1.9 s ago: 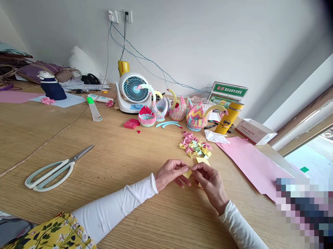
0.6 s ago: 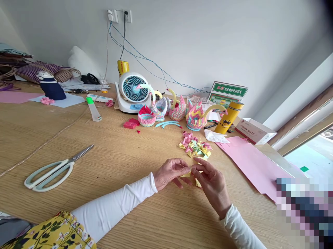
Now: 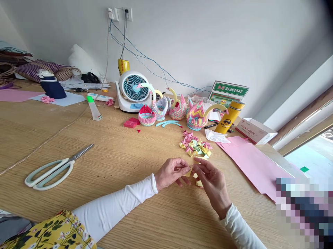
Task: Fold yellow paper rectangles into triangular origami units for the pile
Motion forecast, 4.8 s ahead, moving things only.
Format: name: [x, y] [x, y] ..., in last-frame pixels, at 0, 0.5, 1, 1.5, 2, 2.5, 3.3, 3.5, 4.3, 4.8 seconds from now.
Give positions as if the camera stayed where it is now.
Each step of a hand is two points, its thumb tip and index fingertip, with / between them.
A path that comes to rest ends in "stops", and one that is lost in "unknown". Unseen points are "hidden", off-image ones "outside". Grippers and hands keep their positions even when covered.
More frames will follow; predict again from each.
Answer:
right hand: [194, 167]/[194, 160] [194, 167]/[193, 164] [197, 164]/[196, 163] [194, 167]/[191, 166] [193, 167]/[192, 165] [194, 166]/[193, 166] [192, 167]/[192, 172] [191, 168]/[191, 173] [191, 169]/[189, 170] [190, 167]/[190, 164]

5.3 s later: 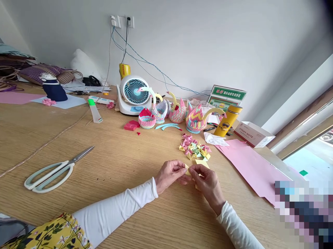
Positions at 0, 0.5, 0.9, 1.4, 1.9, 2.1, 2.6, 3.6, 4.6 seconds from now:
left hand: [191, 169]/[187, 170] [192, 171]/[189, 170] [190, 169]/[187, 167] [190, 168]/[187, 168] [192, 171]/[186, 172] [193, 172]/[187, 172] [189, 173]/[192, 176] [191, 170]/[192, 170] [186, 162]/[183, 165]
right hand: [189, 169]/[188, 171] [192, 169]/[189, 170] [191, 168]/[190, 173] [191, 169]/[189, 176] [187, 171]/[185, 176] [188, 172]/[187, 178] [189, 169]/[188, 176] [190, 171]/[188, 172] [188, 171]/[192, 162]

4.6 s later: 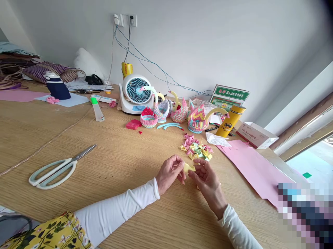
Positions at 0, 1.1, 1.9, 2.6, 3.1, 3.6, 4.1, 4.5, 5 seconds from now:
left hand: [188, 162]/[184, 165] [190, 171]/[189, 174] [188, 168]/[187, 167] [190, 167]/[190, 170] [185, 174]/[190, 169] [185, 176]/[191, 168] [189, 173]/[195, 173] [192, 171]/[191, 174] [193, 167]/[191, 171]
right hand: [190, 171]/[194, 162] [191, 172]/[192, 165] [192, 170]/[192, 168] [189, 172]/[188, 171] [187, 174]/[186, 169] [187, 174]/[187, 169] [192, 173]/[189, 167] stops

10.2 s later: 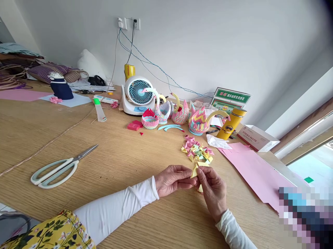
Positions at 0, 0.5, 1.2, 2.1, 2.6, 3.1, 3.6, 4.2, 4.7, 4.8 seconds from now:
yellow paper origami unit: [195, 172] [195, 173] [193, 170] [192, 172] [192, 172] [193, 173] [192, 175] [191, 175] [183, 176] [183, 176]
left hand: [192, 173]/[193, 174] [192, 173]/[193, 174] [196, 176]/[195, 177] [193, 172]/[192, 175] [192, 175]/[190, 173] [193, 177]/[191, 175] [192, 176]/[189, 178] [188, 173]/[187, 174] [182, 175]/[182, 177] [182, 176]/[180, 179]
right hand: [198, 171]/[196, 172] [197, 172]/[196, 172] [195, 173]/[193, 172] [194, 173]/[192, 171] [195, 175]/[193, 176] [195, 176]/[192, 178] [195, 175]/[191, 176] [194, 176]/[191, 175] [189, 178]/[182, 177] [189, 179]/[180, 179]

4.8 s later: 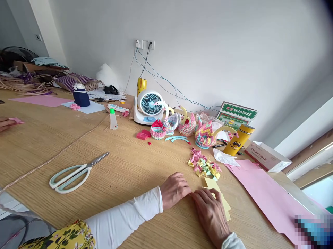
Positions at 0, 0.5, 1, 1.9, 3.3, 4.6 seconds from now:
yellow paper rectangle: [211, 183] [211, 183] [211, 183] [211, 183] [212, 184] [201, 191]
left hand: [189, 192]/[187, 194] [187, 208]/[187, 202] [190, 196]/[187, 195] [195, 195]/[189, 203] [192, 201]/[186, 203] [196, 187]/[193, 192]
right hand: [197, 196]/[188, 195] [196, 201]/[189, 203] [197, 196]/[192, 195] [201, 198]/[201, 205] [213, 187]/[216, 181] [206, 191]/[202, 190]

